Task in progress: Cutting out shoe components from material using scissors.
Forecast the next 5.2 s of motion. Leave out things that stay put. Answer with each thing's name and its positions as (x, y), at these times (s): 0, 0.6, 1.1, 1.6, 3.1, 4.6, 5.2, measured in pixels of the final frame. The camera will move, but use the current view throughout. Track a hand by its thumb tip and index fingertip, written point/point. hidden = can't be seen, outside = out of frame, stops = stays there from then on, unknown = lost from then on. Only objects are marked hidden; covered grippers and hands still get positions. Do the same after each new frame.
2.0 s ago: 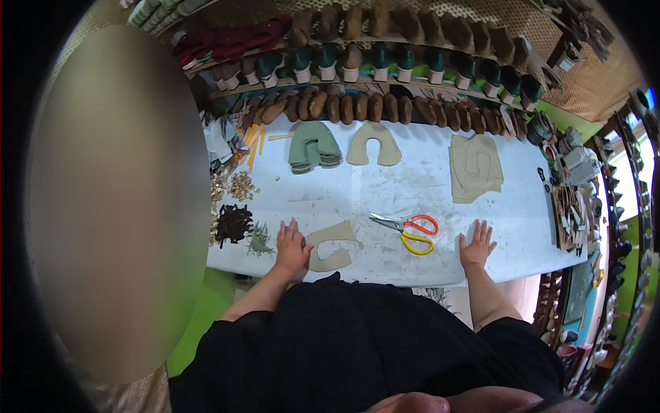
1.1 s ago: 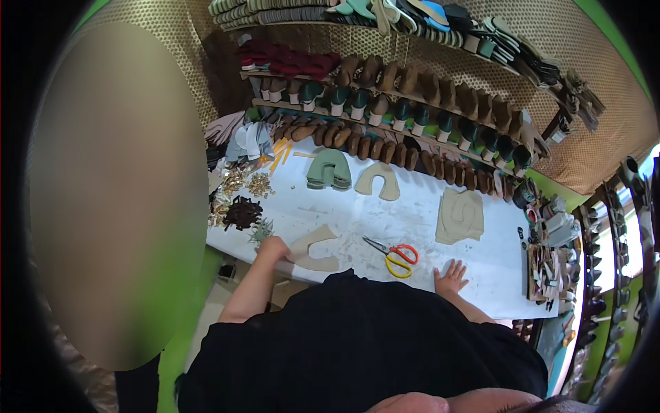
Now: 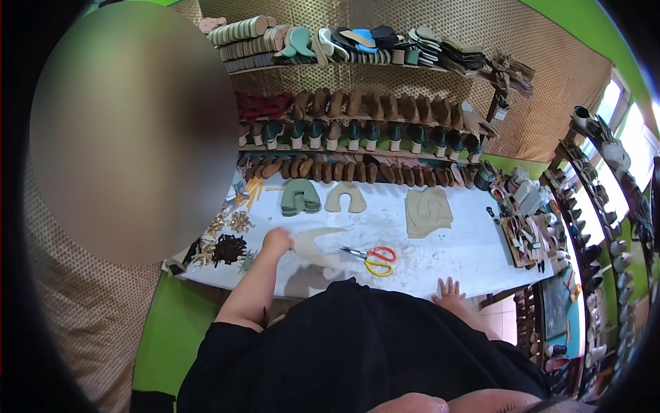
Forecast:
scissors with red and yellow handles: (370, 258) (370, 258) (370, 258) (368, 258) (336, 278) (336, 269) (334, 266)
left hand: (293, 241)/(288, 236) (267, 279)/(257, 271) (258, 286)/(247, 270) (275, 294)/(271, 284) (327, 261)/(330, 247) unknown

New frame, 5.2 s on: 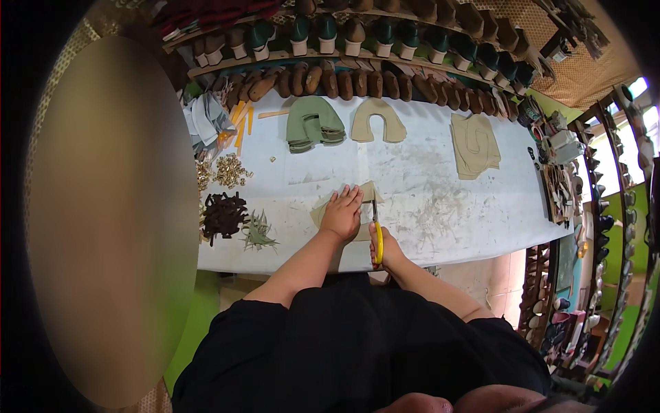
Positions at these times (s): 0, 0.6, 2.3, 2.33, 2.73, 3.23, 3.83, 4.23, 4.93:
scissors with red and yellow handles: (376, 227) (375, 224) (384, 219) (384, 218) (386, 209) (387, 207) (388, 205) (389, 202) (394, 197)
right hand: (370, 223)/(372, 238) (371, 225)/(371, 239) (379, 225)/(385, 233) (379, 225)/(384, 233) (381, 214)/(385, 228) (382, 212)/(385, 225) (382, 215)/(390, 222) (384, 214)/(394, 218) (388, 213)/(397, 214)

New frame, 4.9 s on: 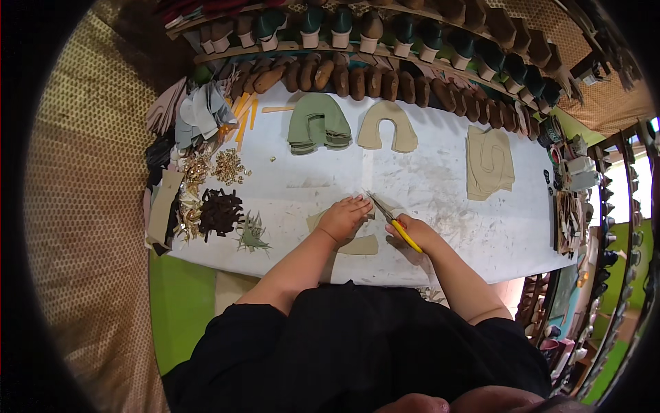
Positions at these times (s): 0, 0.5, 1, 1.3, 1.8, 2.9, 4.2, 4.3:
scissors with red and yellow handles: (393, 220) (393, 220) (390, 219) (432, 212) (441, 221) stops
right hand: (387, 228)/(397, 227) (385, 227)/(398, 228) (386, 227)/(399, 224) (431, 224)/(442, 212) (424, 228)/(428, 206) (372, 194)/(377, 183) (528, 239)/(536, 235) (538, 244)/(543, 243)

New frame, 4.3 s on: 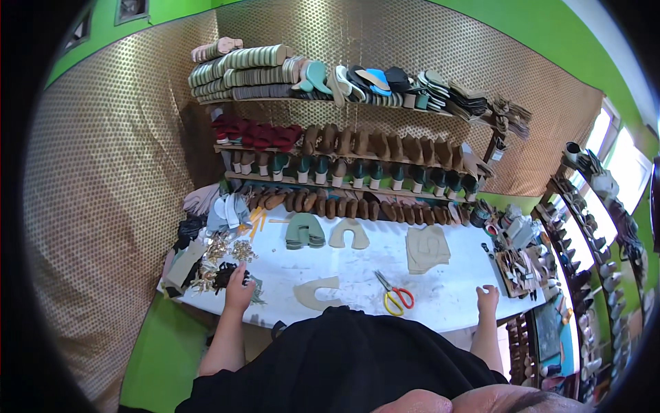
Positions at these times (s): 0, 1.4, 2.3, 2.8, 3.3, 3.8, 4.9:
beige U-shaped shoe upper piece: (308, 292) (308, 292) (318, 286) (305, 258) (310, 288) stops
left hand: (253, 284)/(243, 264) (277, 312)/(265, 296) (309, 283)/(303, 275) (297, 257)/(297, 244) (313, 263)/(318, 251) (322, 317)/(314, 309) (322, 306)/(318, 292)
right hand: (477, 289)/(484, 288) (467, 271)/(470, 271) (474, 296)/(477, 293) (462, 281)/(466, 276) (440, 289)/(442, 283) (434, 309)/(438, 302) (421, 312)/(424, 306)

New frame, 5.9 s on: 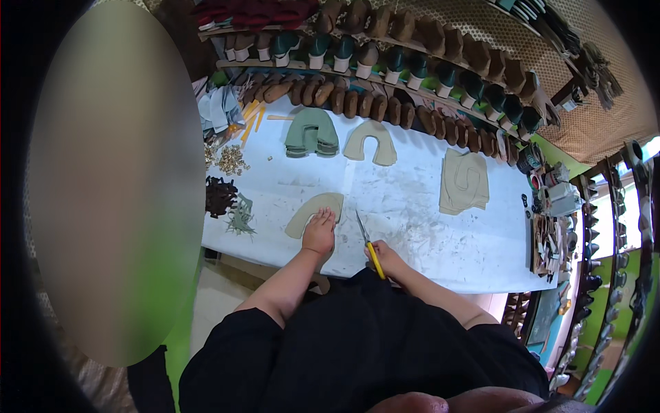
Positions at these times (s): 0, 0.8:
scissors with red and yellow handles: (369, 245) (341, 239)
right hand: (364, 250)/(370, 249) (337, 238)/(340, 247)

